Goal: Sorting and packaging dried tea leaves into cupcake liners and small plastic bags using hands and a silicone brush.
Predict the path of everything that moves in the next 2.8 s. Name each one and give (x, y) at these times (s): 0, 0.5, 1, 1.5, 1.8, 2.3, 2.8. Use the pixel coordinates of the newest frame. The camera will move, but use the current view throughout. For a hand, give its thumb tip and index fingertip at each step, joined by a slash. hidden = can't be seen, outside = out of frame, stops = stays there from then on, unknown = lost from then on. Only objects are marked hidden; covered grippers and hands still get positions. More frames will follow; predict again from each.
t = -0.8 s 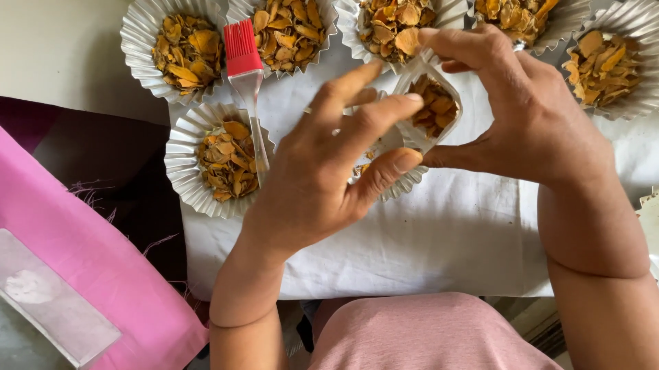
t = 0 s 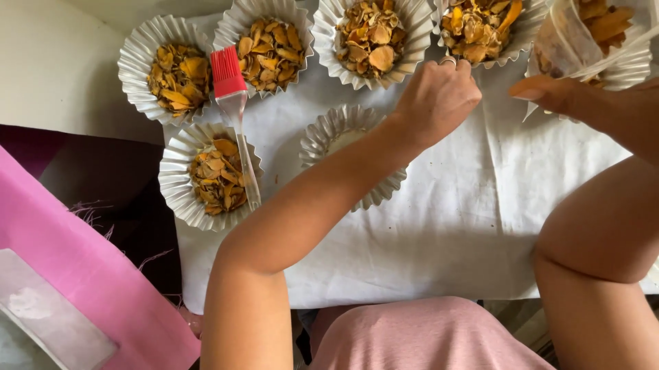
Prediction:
small clear plastic bag of dried leaves: (587, 43) (518, 42) (388, 131) (389, 123) (391, 121) stops
left hand: (438, 85)/(448, 105) (465, 83)/(450, 106) (347, 138)/(348, 132) (330, 188)/(350, 174) (349, 181)/(364, 166) (341, 144)/(341, 146) (380, 148)/(357, 129)
right hand: (538, 97)/(514, 90) (473, 110)/outside (379, 178)/(379, 80) (378, 168)/(381, 70) stops

